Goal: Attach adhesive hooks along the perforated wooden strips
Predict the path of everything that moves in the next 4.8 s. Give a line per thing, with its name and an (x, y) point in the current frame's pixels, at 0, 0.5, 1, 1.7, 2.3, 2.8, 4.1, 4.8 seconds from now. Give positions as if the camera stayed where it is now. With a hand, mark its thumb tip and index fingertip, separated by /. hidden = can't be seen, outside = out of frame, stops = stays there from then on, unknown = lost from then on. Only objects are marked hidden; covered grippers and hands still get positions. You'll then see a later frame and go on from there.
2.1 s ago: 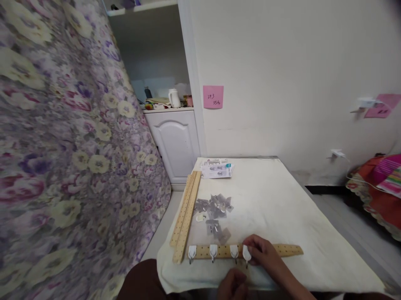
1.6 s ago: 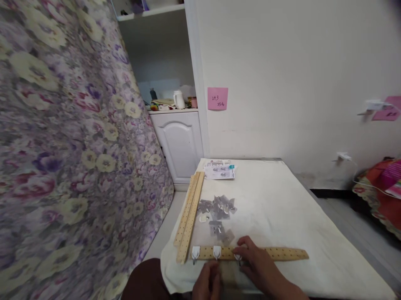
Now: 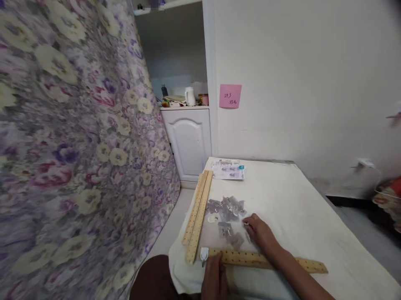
white adhesive hook: (230, 256) (235, 258) (230, 269) (232, 279) (229, 278) (226, 276) (217, 257) (219, 258)
left hand: (223, 270)/(223, 255) (230, 273)/(232, 265) (232, 276)/(232, 264) (228, 271)/(229, 270) (231, 278)/(230, 282) (226, 275)/(226, 274) (220, 268)/(220, 268) (219, 274)/(218, 258)
right hand: (247, 225)/(243, 225) (240, 251)/(242, 254) (233, 261)/(240, 273) (235, 276)/(239, 280) (236, 278)/(235, 279) (232, 272)/(230, 273) (225, 251)/(222, 256) (224, 251)/(221, 255)

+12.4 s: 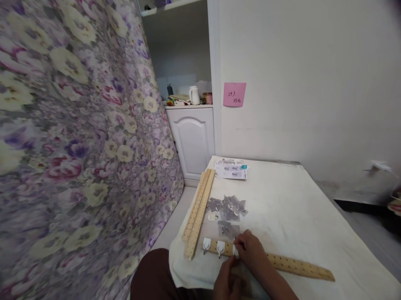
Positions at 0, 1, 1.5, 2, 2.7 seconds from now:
left hand: (238, 282)/(235, 257) (237, 274)/(235, 251) stops

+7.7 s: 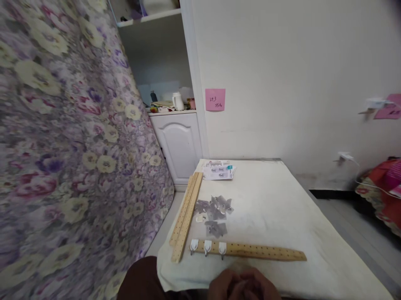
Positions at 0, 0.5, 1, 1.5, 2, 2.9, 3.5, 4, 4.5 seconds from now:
white adhesive hook: hidden (240, 280) (240, 279) (237, 260) (237, 250) stops

